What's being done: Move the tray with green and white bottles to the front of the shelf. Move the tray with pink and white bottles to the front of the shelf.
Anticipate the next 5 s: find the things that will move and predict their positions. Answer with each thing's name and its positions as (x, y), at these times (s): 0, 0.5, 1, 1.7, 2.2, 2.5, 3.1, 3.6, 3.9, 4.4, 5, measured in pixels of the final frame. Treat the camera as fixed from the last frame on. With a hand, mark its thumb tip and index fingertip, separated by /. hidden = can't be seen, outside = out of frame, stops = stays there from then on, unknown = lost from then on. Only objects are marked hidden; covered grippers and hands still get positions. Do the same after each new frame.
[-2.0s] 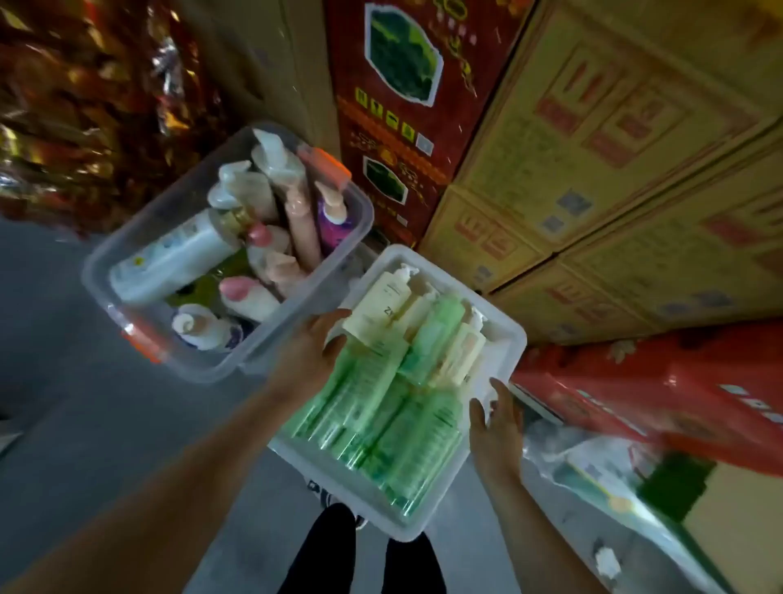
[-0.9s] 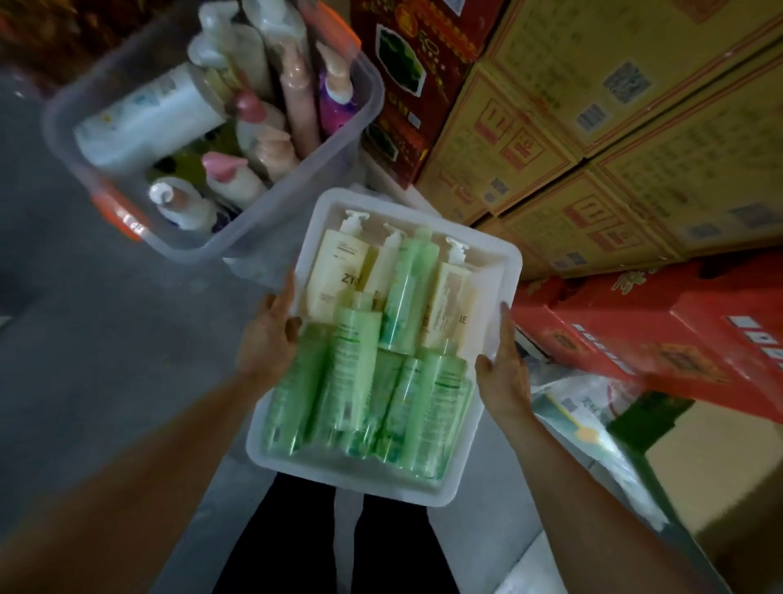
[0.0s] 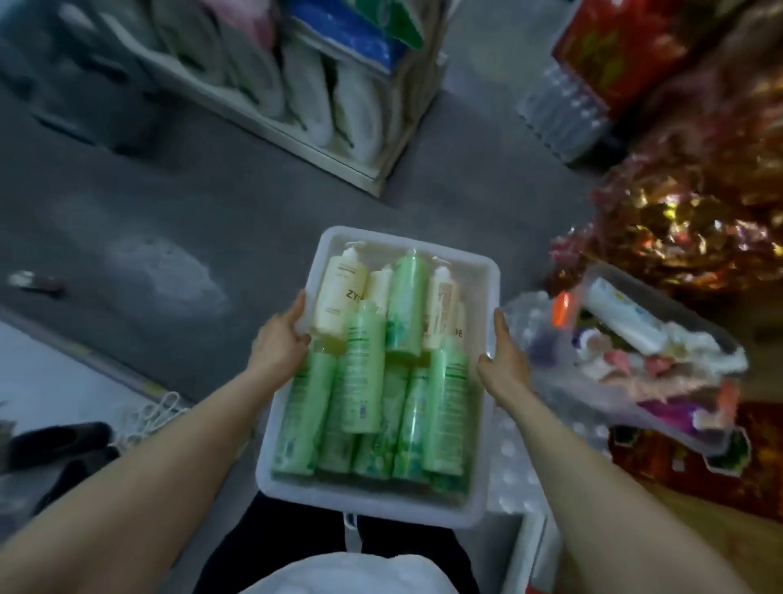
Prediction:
white tray of green and white bottles: (379, 372) (197, 205) (34, 73) outside outside outside outside outside outside outside outside
green bottle: (363, 370) (179, 210) (10, 81) outside outside outside outside outside outside outside outside
green bottle: (407, 304) (179, 129) outside outside outside outside outside outside outside outside outside
left hand: (305, 332)/(299, 287) (102, 211)/(67, 171) outside outside outside outside outside outside outside outside outside
right hand: (487, 358)/(499, 309) (290, 145)/(280, 95) outside outside outside outside outside outside outside outside outside

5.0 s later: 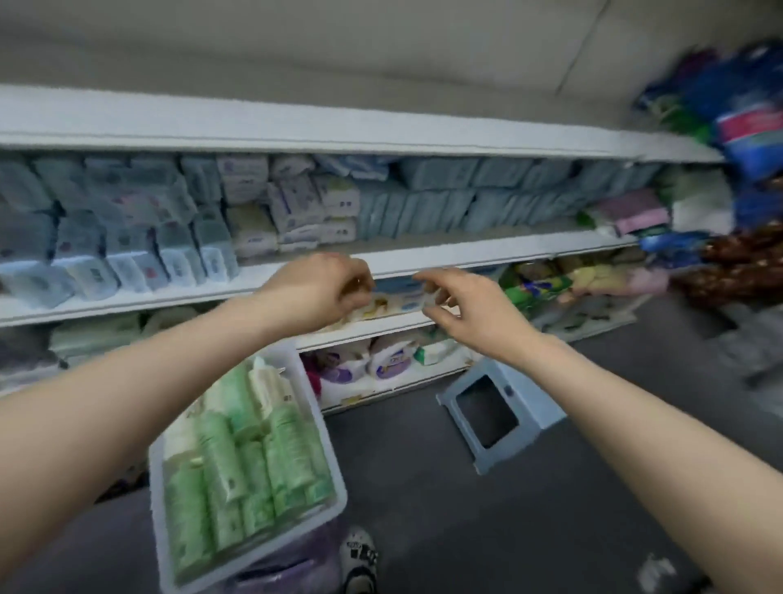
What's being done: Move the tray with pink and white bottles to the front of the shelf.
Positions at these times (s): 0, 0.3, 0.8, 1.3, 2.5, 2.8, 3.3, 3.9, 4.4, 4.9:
left hand: (370, 297)/(370, 288) (599, 311)/(596, 292) outside outside outside outside outside outside outside outside
right hand: (427, 308)/(417, 277) (636, 325)/(635, 298) outside outside outside outside outside outside outside outside

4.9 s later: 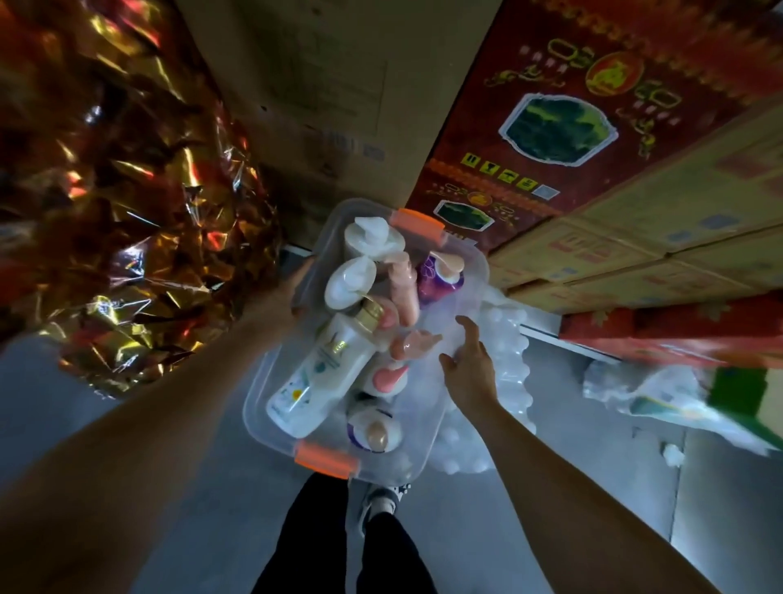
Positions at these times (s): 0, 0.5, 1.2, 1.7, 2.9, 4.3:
clear orange-handled tray of pink and white bottles: (367, 343) (369, 406) outside outside outside hidden
left hand: (309, 306)/(308, 253) (289, 399)/(288, 338) outside outside unknown
right hand: (446, 359)/(458, 318) (465, 383)/(452, 340) (288, 589)/(225, 564) outside unknown

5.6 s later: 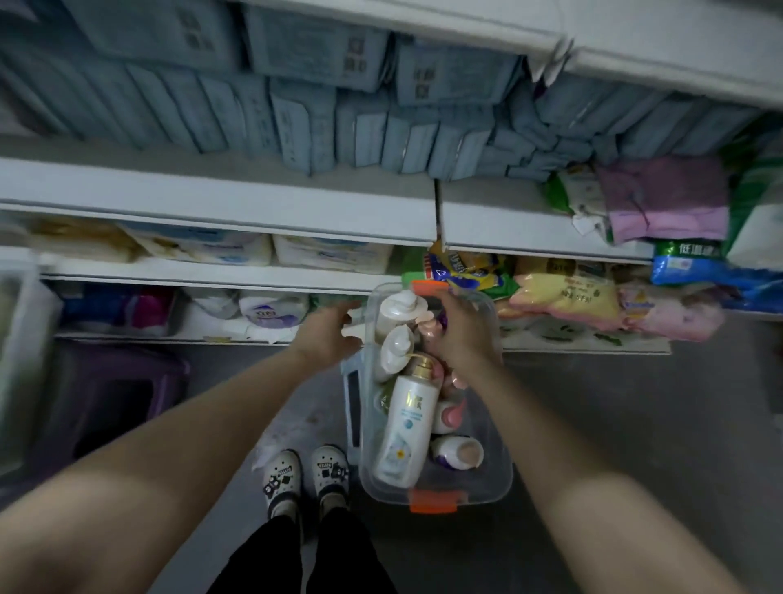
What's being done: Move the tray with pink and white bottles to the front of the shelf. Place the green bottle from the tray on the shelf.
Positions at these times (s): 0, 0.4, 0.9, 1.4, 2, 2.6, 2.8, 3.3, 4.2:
left hand: (357, 342)/(356, 305) (231, 292)/(223, 250) outside outside outside outside outside outside outside
right hand: (431, 333)/(429, 293) (282, 262)/(255, 222) outside outside outside outside outside outside outside

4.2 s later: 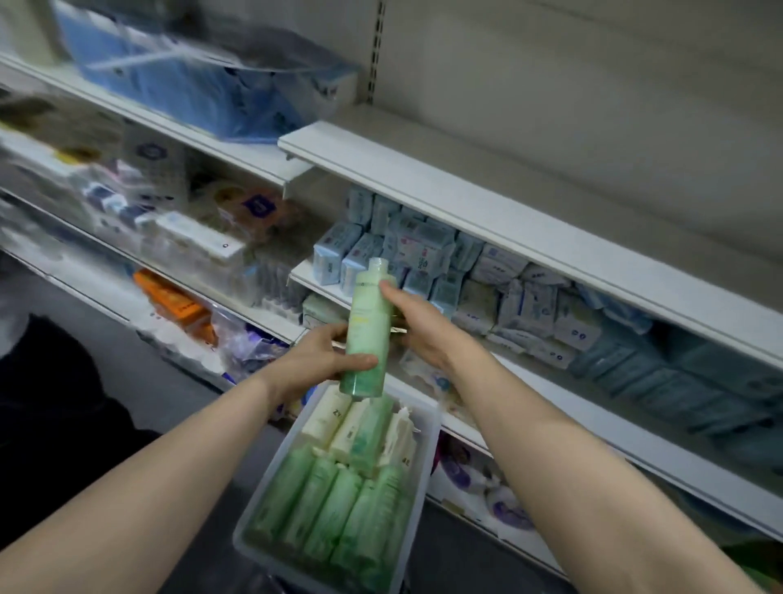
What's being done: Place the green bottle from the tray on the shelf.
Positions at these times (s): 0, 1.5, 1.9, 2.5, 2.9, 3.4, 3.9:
green bottle: (368, 332) (388, 70) stops
left hand: (376, 362)/(370, 335) (382, 109)/(376, 88) (384, 106)/(381, 83) (378, 101)/(379, 84) stops
right hand: (377, 284)/(366, 297) (377, 87)/(400, 72) (381, 86)/(401, 65) (380, 111)/(389, 92) (380, 109)/(389, 92) (377, 107)/(389, 93) (384, 107)/(401, 92)

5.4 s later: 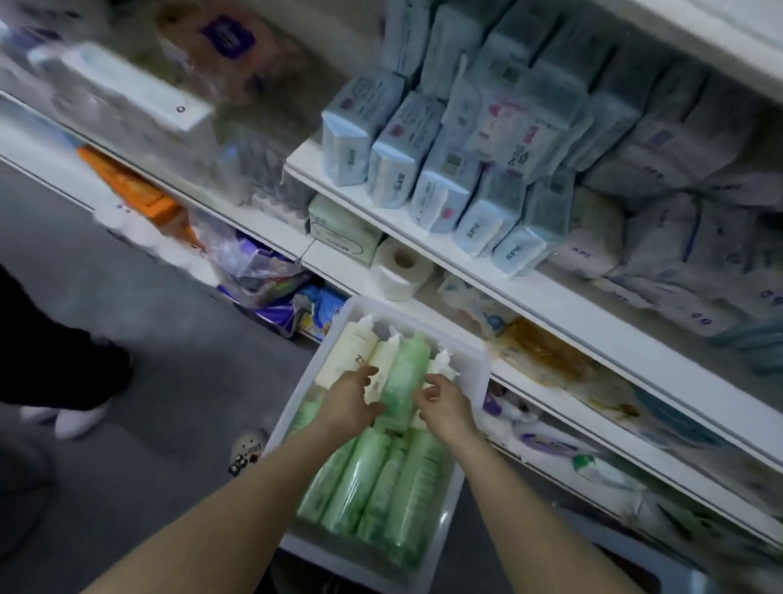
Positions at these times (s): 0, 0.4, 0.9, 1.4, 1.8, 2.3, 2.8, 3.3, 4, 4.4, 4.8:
green bottle: (404, 382) (406, 375) (404, 395) (423, 401) (468, 348) hidden outside outside outside outside outside
left hand: (384, 404)/(374, 367) (414, 411)/(386, 382) (401, 444)/(384, 405) (425, 477)/(416, 410) (477, 470)/(432, 336) outside outside outside outside outside outside
right hand: (410, 391)/(421, 379) (413, 388)/(416, 384) (387, 390)/(398, 403) (423, 404)/(422, 377) (457, 372)/(463, 313) unknown

